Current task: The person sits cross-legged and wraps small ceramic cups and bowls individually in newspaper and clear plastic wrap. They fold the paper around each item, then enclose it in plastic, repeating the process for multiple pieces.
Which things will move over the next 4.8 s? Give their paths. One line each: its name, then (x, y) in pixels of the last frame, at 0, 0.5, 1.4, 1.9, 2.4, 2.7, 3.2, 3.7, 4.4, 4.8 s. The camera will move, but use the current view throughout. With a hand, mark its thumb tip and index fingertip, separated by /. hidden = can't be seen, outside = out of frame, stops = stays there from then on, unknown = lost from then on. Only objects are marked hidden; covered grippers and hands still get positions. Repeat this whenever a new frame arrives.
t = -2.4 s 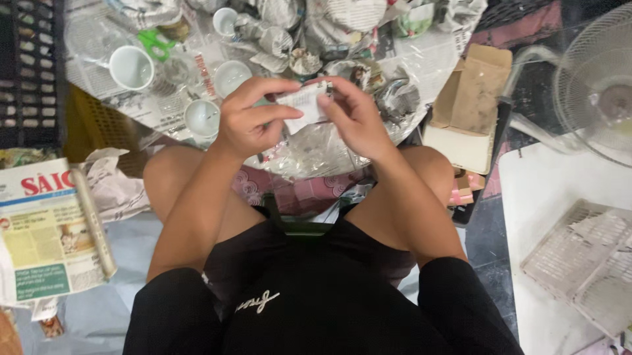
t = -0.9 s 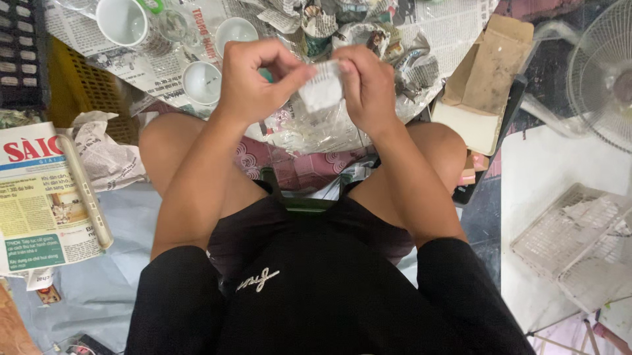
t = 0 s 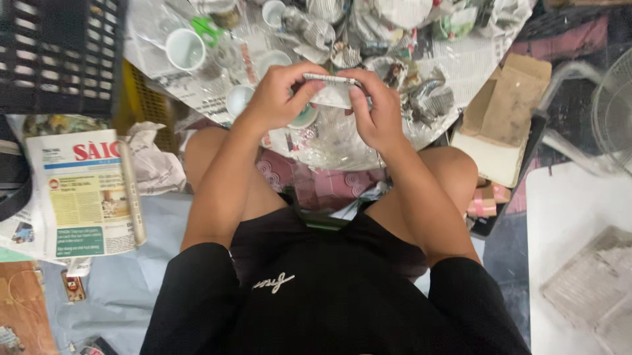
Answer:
small folded newspaper piece: (331, 89) (183, 115) hidden hidden hidden hidden hidden hidden hidden hidden
newspaper sheet with blue headline: (432, 101) (432, 101) (432, 101) (432, 101) (454, 78) (376, 89) (333, 121) (339, 110) (349, 116) (357, 107)
left hand: (318, 87)/(322, 78) (172, 122)/(169, 97) (281, 116)/(289, 97) (330, 124)/(344, 115) (339, 133)/(349, 122) (332, 108)/(347, 94) (309, 90)/(346, 106) (320, 87)/(351, 98) (336, 94)/(360, 105) (309, 87)/(341, 102)
right hand: (352, 89)/(348, 71) (327, 162)/(342, 132) (376, 159)/(364, 141) (417, 123)/(428, 105) (436, 88)/(448, 85) (355, 125)/(370, 117) (340, 135)/(352, 112) (334, 132)/(347, 110) (353, 126)/(362, 120) (422, 97)/(419, 95)

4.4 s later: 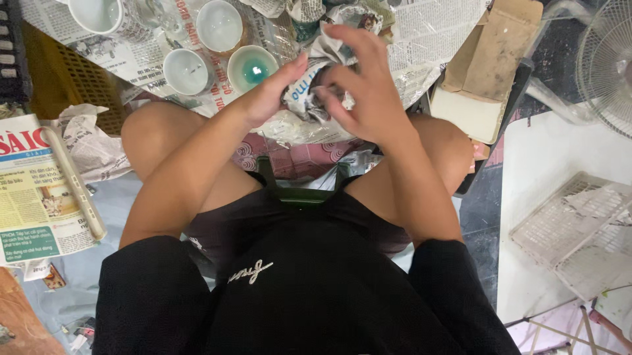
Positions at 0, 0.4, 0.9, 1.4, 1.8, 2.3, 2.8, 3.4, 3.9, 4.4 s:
newspaper sheet with blue headline: (316, 81) (325, 69) (315, 100) (319, 82) (327, 64) (263, 42) (282, 49) (328, 47) (301, 54) (309, 75)
small ceramic cup with brown rim: hidden (297, 82) (306, 89) (307, 93) (279, 96) stops
left hand: (300, 53)/(331, 63) (267, 46)/(310, 60) (292, 67)/(307, 57) (307, 116)/(315, 55) (313, 78)/(304, 44) outside (237, 4)/outside (316, 100)/(290, 14) outside/(230, 19) (261, 25)/(261, 19)
right hand: (322, 94)/(332, 86) (399, 53)/(396, 49) (370, 81)/(354, 91) (344, 83)/(342, 72) (360, 69)/(372, 76) (341, 79)/(352, 85) (327, 83)/(345, 91) (342, 61)/(342, 46) (372, 43)/(362, 43) (370, 64)/(369, 55)

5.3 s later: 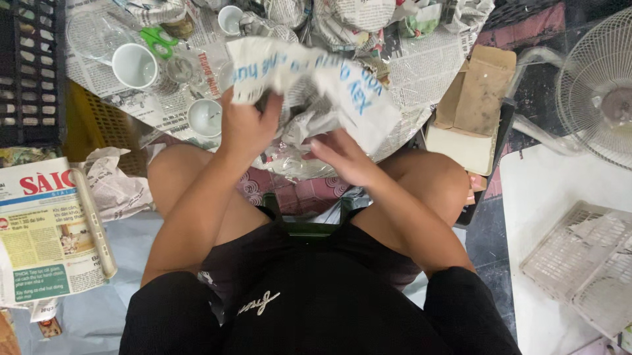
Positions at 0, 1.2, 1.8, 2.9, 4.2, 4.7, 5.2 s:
newspaper sheet with blue headline: (311, 94) (289, 74) (293, 72) (312, 109) (322, 126) (321, 121) (331, 87)
left hand: (277, 88)/(278, 73) (259, 70)/(255, 64) (243, 55)/(243, 40) (275, 92)/(276, 72) (297, 97)/(293, 67) (295, 94)/(292, 80) (288, 94)/(284, 77)
right hand: (317, 145)/(308, 129) (341, 99)/(336, 102) (341, 105)/(336, 97) (353, 90)/(355, 88) (351, 117)/(352, 107) (337, 99)/(339, 95) (390, 65)/(382, 68)

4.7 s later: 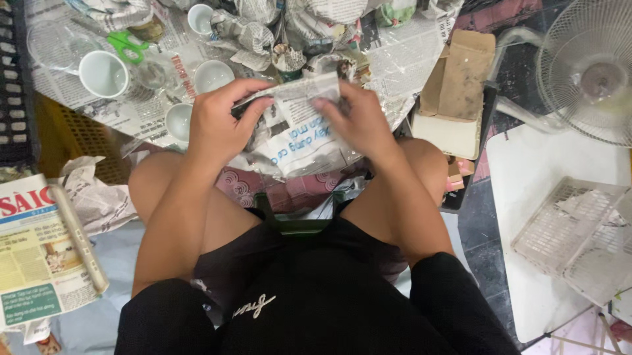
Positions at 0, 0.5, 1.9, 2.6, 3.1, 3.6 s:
newspaper sheet with blue headline: (299, 126) (306, 91) (293, 146) (302, 147) (297, 148) (312, 144)
left hand: (270, 101)/(266, 86) (262, 102)/(258, 84) (286, 111)/(280, 106) (284, 116)/(279, 108) (284, 111)/(280, 111) (277, 123)/(272, 114)
right hand: (314, 103)/(316, 98) (363, 66)/(356, 69) (312, 96)/(308, 88) (331, 93)/(328, 90) (326, 88)/(322, 88) (343, 81)/(337, 79)

